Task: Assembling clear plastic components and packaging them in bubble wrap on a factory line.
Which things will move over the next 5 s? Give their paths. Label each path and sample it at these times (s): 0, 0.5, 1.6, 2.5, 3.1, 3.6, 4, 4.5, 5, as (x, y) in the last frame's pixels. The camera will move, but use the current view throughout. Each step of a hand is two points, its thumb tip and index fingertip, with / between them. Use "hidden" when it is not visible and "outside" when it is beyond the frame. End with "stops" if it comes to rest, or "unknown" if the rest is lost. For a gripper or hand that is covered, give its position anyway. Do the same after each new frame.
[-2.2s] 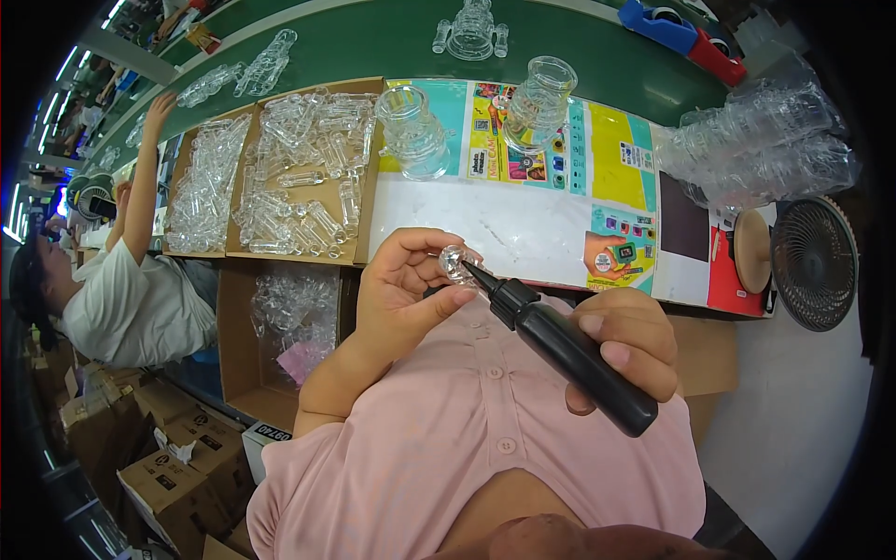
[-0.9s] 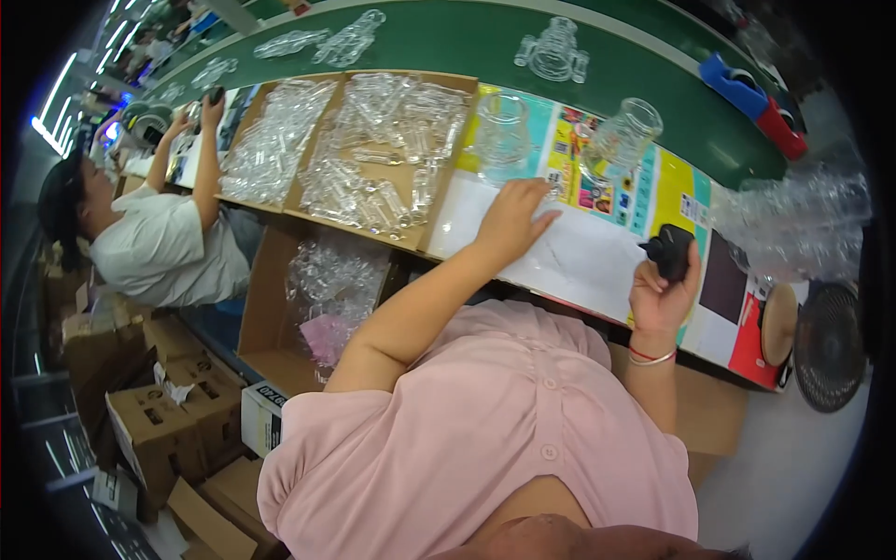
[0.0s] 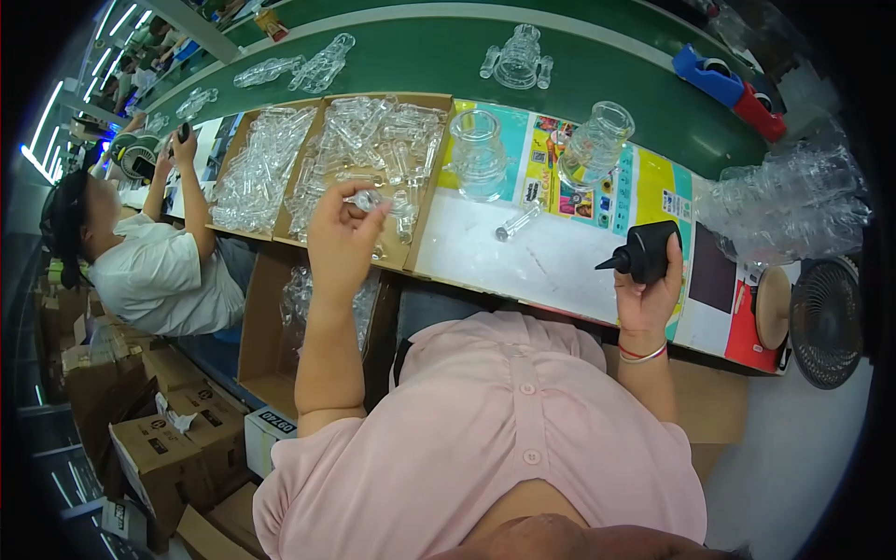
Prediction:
black glue bottle: (648, 251) (658, 286) (638, 315) (619, 380) (622, 359) (683, 197) (669, 189) stops
small clear plastic arm piece: (367, 203) (541, 254) (535, 264) (515, 291) (523, 264) (517, 279) (530, 276) (588, 269) (605, 276)
clear plastic bottle-shaped body: (479, 154) (479, 154) (479, 154) (479, 154) (479, 154) (479, 154) (479, 154) (479, 154) (482, 191)
left hand: (389, 212)/(372, 191) (512, 289)/(491, 256) (512, 298)/(506, 277) (516, 318)/(507, 262) (509, 296)/(497, 269) (511, 285)/(506, 245) (523, 266)/(526, 237) (509, 215)/(469, 171) (502, 247)/(458, 165)
right hand: (675, 233)/(657, 226) (697, 294)/(668, 250) (638, 331)/(655, 275) (594, 439)/(645, 367) (606, 419)/(644, 341) (698, 211)/(682, 195) (668, 207)/(651, 192) (616, 253)/(604, 227) (634, 267)/(619, 234)

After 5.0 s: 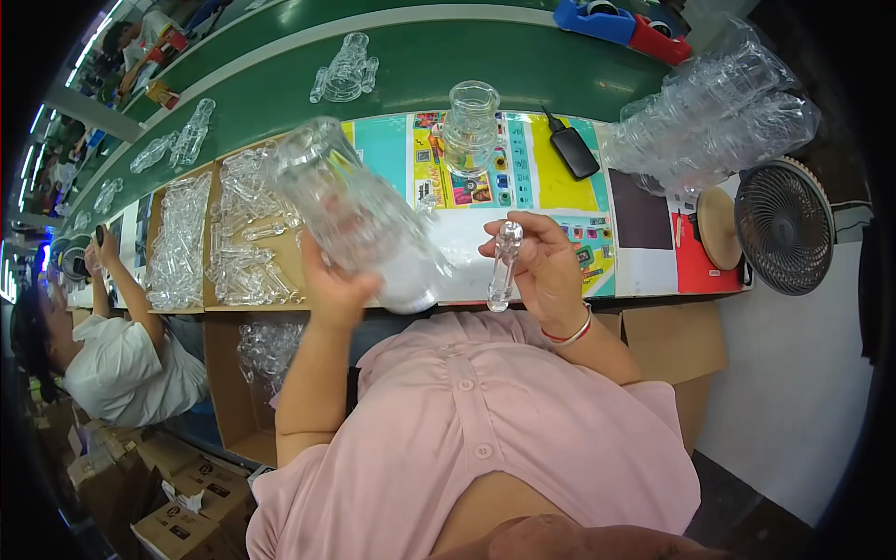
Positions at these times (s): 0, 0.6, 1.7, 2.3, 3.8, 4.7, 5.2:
small clear plastic arm piece: (407, 224) (407, 224) (407, 224) (415, 222) hidden (396, 262) hidden
small clear plastic arm piece: (504, 263) (491, 285) hidden hidden hidden hidden hidden
clear plastic bottle-shaped body: (357, 217) (424, 260) (361, 243) (343, 297) (477, 413) (405, 339) (402, 243)
left hand: (387, 267)/(333, 196) (441, 338)/(395, 243) (366, 336)/(324, 275) (318, 320)/(340, 277) (445, 426)/(450, 363) (396, 361)/(394, 364) (384, 243)/(384, 220)
right hand: (532, 245)/(511, 216) (499, 292)/(497, 251) (396, 321)/(408, 235) (432, 234)/(417, 200) (519, 364)/(435, 328) (449, 292)/(426, 280) (430, 236)/(420, 216)

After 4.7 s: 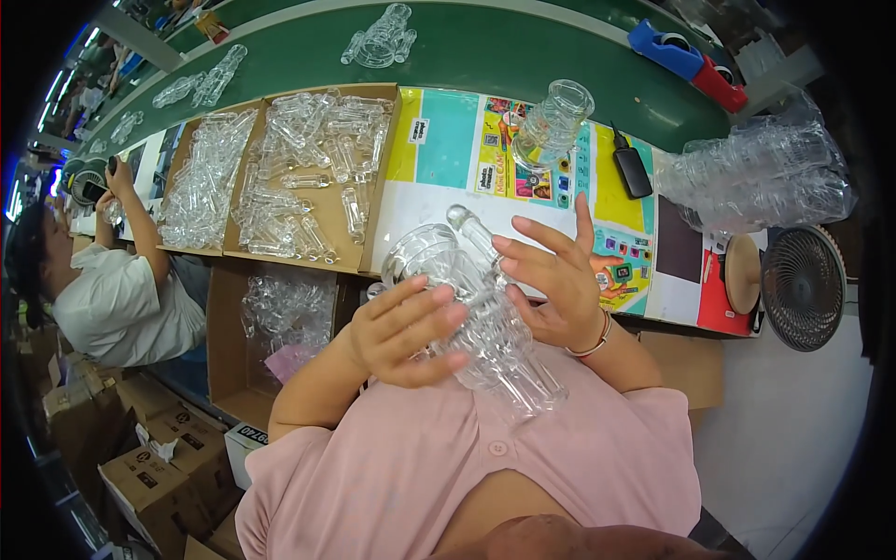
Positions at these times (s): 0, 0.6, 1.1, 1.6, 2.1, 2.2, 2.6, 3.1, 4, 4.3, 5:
clear plastic bottle-shaped body: (473, 319) (463, 221) (445, 188) (444, 181) (437, 175) (440, 175) (439, 173) (445, 177) (450, 186) stops
left hand: (450, 341)/(460, 344) (446, 217)/(443, 193) (420, 179)/(423, 174) (404, 176)/(426, 169) stops
right hand: (516, 279)/(506, 262) (496, 219)/(481, 197) (480, 191)/(470, 188) (497, 173)/(472, 183) unknown

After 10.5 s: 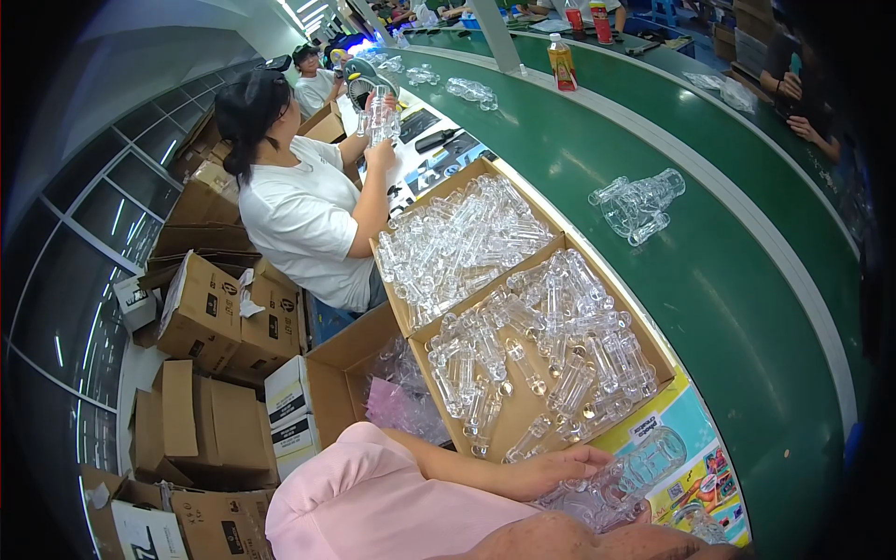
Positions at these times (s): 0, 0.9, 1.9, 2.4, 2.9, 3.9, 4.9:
clear plastic bottle-shaped body: hidden (616, 483) (722, 349) stops
large open cardboard box of plastic wrap: (374, 377) (374, 377) (374, 377) (389, 403) (400, 403) (376, 393) (376, 393)

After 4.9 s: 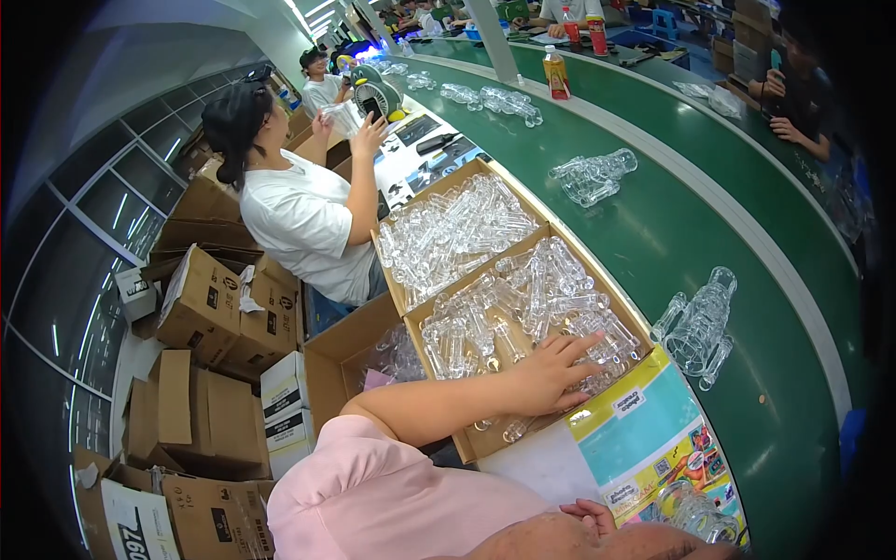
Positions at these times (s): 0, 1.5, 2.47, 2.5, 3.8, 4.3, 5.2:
left hand: (581, 396)/(600, 369) (574, 396)/(589, 372) outside outside (314, 154)/(355, 187) (258, 158)/(294, 174) (490, 306)/(502, 274)
right hand: (581, 518)/(573, 501) (581, 518)/(575, 503) (579, 506)/(585, 492) (581, 508)/(587, 494) (575, 521)/(576, 510) (547, 521)/(572, 499) (575, 559)/(598, 554)

